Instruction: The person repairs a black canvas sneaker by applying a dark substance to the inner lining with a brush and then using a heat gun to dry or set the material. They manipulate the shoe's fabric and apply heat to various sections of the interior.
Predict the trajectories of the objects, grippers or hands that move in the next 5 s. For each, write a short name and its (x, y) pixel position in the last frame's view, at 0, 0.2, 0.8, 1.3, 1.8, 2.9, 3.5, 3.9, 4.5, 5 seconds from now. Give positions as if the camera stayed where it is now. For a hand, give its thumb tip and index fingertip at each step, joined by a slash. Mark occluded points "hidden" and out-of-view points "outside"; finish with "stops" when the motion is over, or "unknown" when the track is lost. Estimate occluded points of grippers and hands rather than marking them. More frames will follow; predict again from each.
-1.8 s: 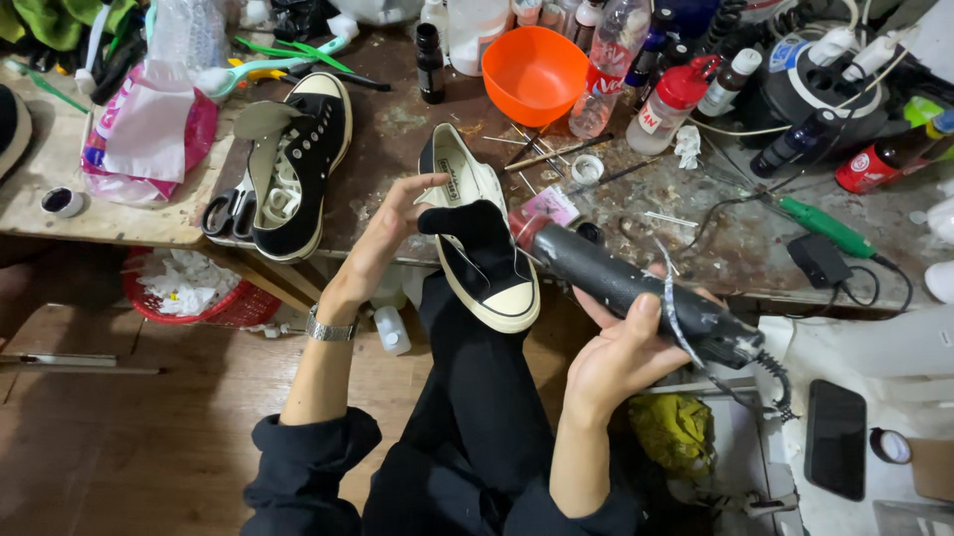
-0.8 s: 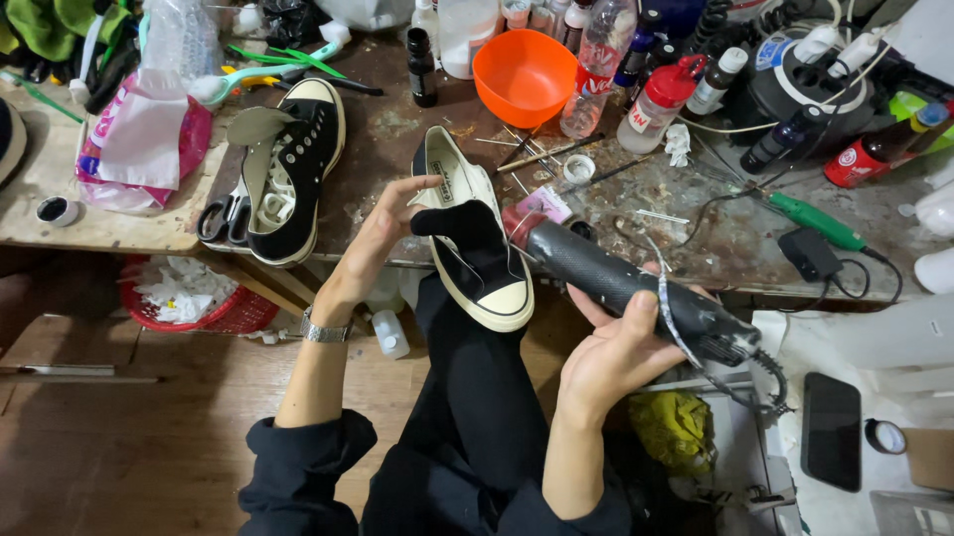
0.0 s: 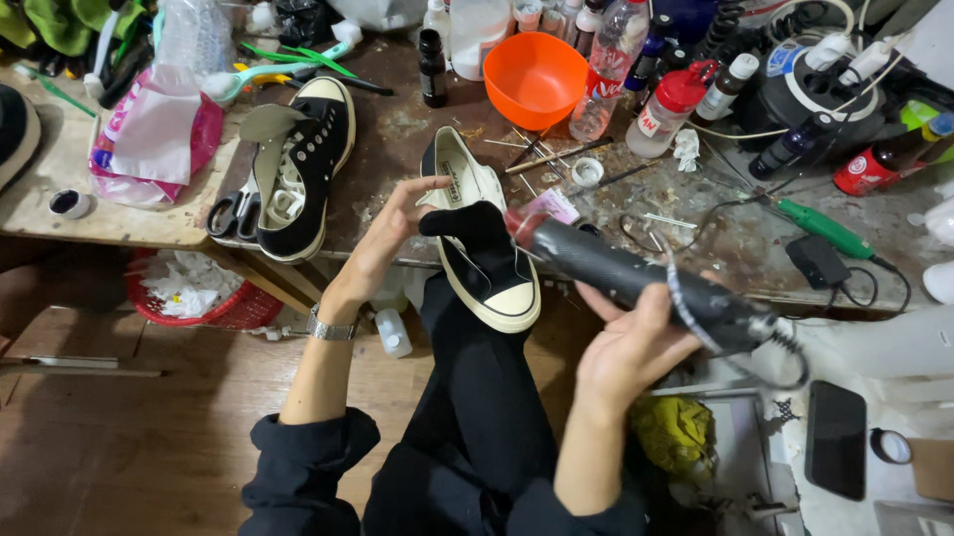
black canvas sneaker: (479, 229) (476, 228) (474, 219) (472, 211) (480, 214) (487, 217) (498, 212) (489, 227) (483, 373) (484, 368)
black heat gun with red nozzle: (638, 283) (735, 265) (788, 222) (763, 242) (765, 240) (758, 248) stops
left hand: (393, 212)/(444, 174) (429, 226)/(448, 191) (464, 230)/(449, 199) (469, 228)/(441, 188) (469, 243)/(454, 205) (465, 273)/(472, 258) (540, 158)/(527, 231) (509, 197)/(500, 222) (511, 441)/(525, 409) (494, 374)/(467, 402)
right hand: (669, 281)/(718, 289) (772, 274)/(813, 274) (827, 200)/(895, 200) (768, 200)/(805, 208) (767, 209)/(822, 202) (533, 252)/(544, 243) (530, 253)/(533, 250) (536, 264)/(537, 270) (534, 379)/(530, 382) (511, 455)/(526, 449)

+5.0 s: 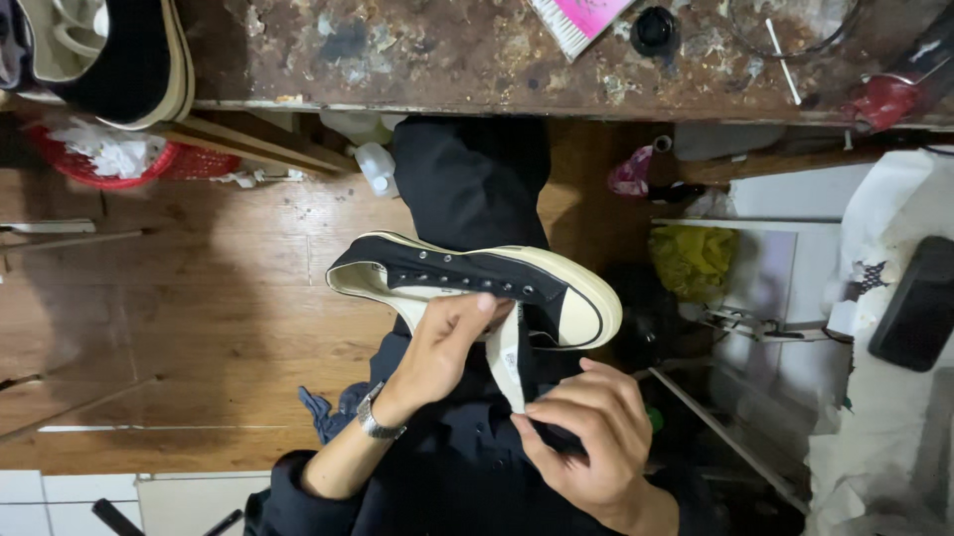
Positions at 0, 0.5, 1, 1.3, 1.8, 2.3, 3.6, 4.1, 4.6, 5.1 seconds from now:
black canvas sneaker: (474, 287) (489, 301) (492, 299) (492, 303) (485, 321) (480, 305) (472, 303) stops
long wooden-handled paintbrush: outside outside outside outside outside outside outside (851, 1) (836, 0) (877, 139)
left hand: (489, 295)/(453, 330) (521, 268)/(551, 292) (521, 268)/(497, 318) (524, 281)/(504, 328) (520, 305)/(507, 356) (512, 286)/(530, 304) (521, 282)/(498, 342) (521, 277)/(499, 334) (520, 274)/(521, 323) (519, 284)/(517, 325)
right hand: (515, 411)/(535, 407) (514, 400)/(515, 406) (568, 445)/(565, 394) (595, 363)/(601, 342) (649, 319)/(656, 308) (787, 164)/(791, 154) outside outside outside (805, 116)/(805, 110)

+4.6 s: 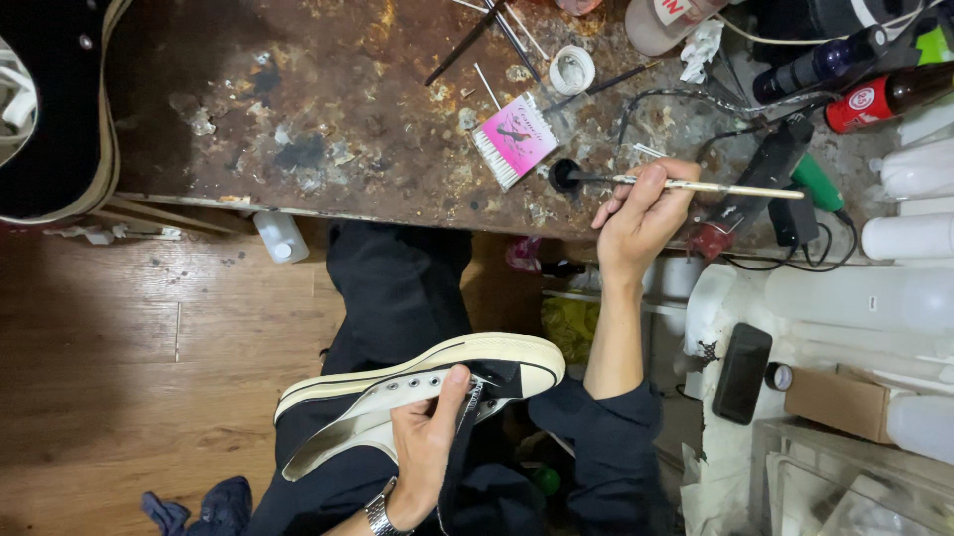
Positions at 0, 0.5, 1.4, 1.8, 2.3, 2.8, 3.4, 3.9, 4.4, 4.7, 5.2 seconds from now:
black canvas sneaker: (417, 395) (414, 398) (426, 413) (430, 413) (432, 413) (432, 412) (432, 412) (432, 411) (429, 409) stops
long wooden-handled paintbrush: (686, 185) (703, 281) (594, 487) (596, 494) (607, 497) (608, 491) (613, 492) (612, 487) (631, 498) outside outside
left hand: (461, 371)/(462, 418) (459, 379)/(457, 420) (478, 400)/(483, 417) (480, 400)/(484, 419) (481, 401)/(486, 415) (483, 402)/(487, 410) (484, 402)/(482, 431) (485, 400)/(488, 423) (477, 393)/(471, 434) (474, 385)/(474, 423) (467, 384)/(452, 437)
right hand: (658, 170)/(646, 175) (672, 255)/(675, 257) (575, 472)/(565, 468) (565, 477)/(553, 468) (570, 474)/(559, 478) (577, 471)/(562, 464) (573, 474)/(560, 466) (576, 467)/(567, 453) outside/(640, 523) outside (487, 520)/outside

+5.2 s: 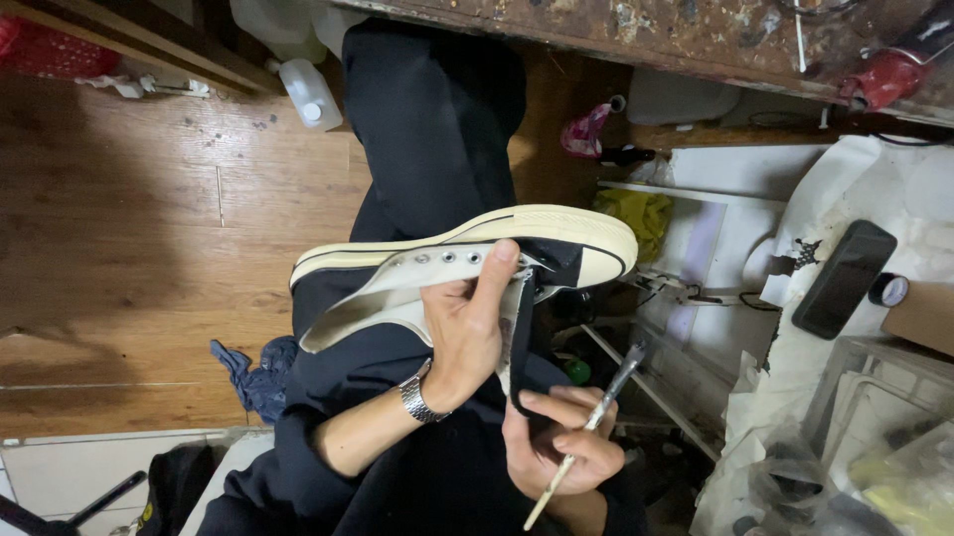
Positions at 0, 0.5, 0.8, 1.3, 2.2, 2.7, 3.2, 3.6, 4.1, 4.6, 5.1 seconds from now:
long wooden-handled paintbrush: (584, 435) (605, 402) (604, 400) (587, 407) (586, 431) (600, 396) (594, 394) (619, 408) (875, 163) outside outside
left hand: (507, 247)/(484, 307) (527, 243)/(490, 303) (519, 251)/(552, 268) (532, 254)/(484, 306) (533, 253)/(502, 305) (532, 249)/(481, 299) (550, 285)/(557, 267) (549, 284)/(554, 272) (551, 296)/(568, 284) (555, 283)/(562, 292) (551, 282)/(564, 288)
right hand: (517, 400)/(568, 441) (546, 371)/(587, 405) (545, 369)/(586, 405) (523, 383)/(561, 412) (522, 414)/(554, 431) (554, 372)/(581, 389) (548, 371)/(574, 387) (589, 433)/(607, 395) (847, 125)/(851, 107) outside outside

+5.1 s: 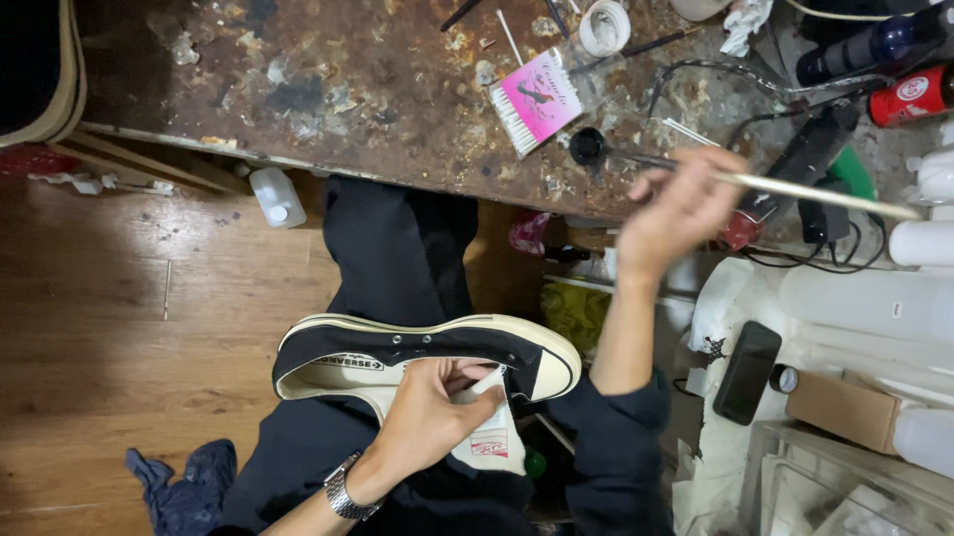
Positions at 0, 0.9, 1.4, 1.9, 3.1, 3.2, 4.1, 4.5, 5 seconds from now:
black canvas sneaker: (426, 363) (419, 352) (420, 353) (420, 355) (408, 363) stops
long wooden-handled paintbrush: (760, 183) (593, 456) (593, 460) (580, 465) (536, 478) (536, 476) (528, 478) (531, 476) (568, 484)
left hand: (505, 387)/(516, 393) (496, 380)/(496, 378) (495, 382)/(496, 377) (494, 383)/(506, 373) (487, 380)/(489, 369) (486, 378)/(488, 367) (487, 383)/(483, 376) (489, 380)/(486, 362) (485, 381)/(484, 380)
right hand: (700, 156)/(692, 153) (559, 430)/(561, 414) (558, 434)/(559, 416) (565, 446)/(565, 431) (513, 440)/(524, 423) (515, 439)/(527, 424) (504, 435)/(519, 421) (506, 432)/(519, 418) (560, 467)/(565, 460)

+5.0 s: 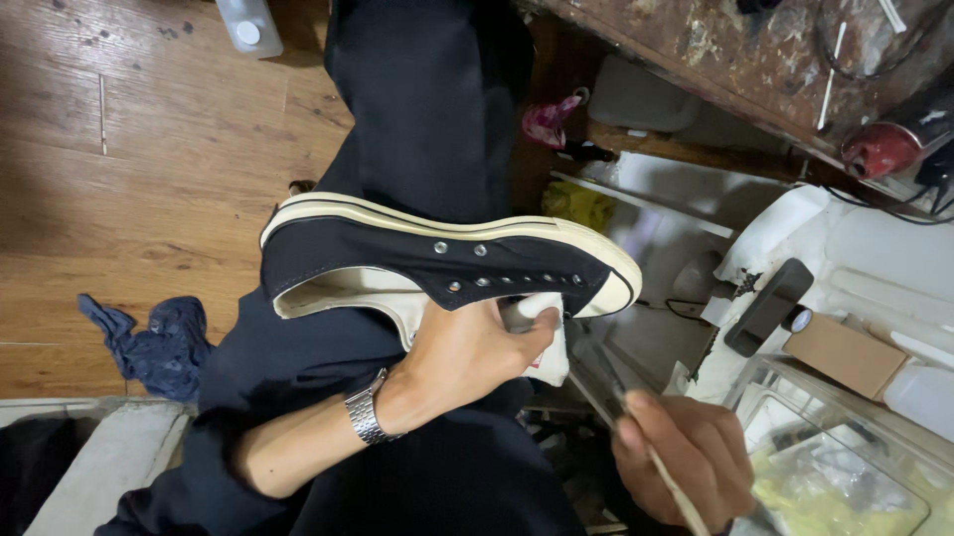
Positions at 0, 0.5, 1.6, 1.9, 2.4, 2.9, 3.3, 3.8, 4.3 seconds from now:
black canvas sneaker: (447, 266) (453, 263) (478, 265) (492, 276) (481, 277) (480, 275) (471, 269) (461, 271) (463, 276)
long wooden-handled paintbrush: (638, 433) (663, 423) (812, 446) (780, 463) (728, 435) (726, 424) (896, 296) outside outside
left hand: (551, 304)/(545, 300) (558, 303)/(553, 292) (551, 327)/(557, 312) (539, 341)/(488, 335) (541, 344)/(549, 327) (543, 339)/(540, 339) (547, 346)/(557, 280) (560, 327)/(562, 275) (563, 330)/(564, 277)
right hand: (628, 413)/(637, 406) (626, 375)/(630, 358) (843, 433)/(808, 413) (741, 453)/(696, 404) (665, 401)/(630, 375) (673, 394)/(642, 382) (890, 216)/(924, 178) (826, 9)/outside outside

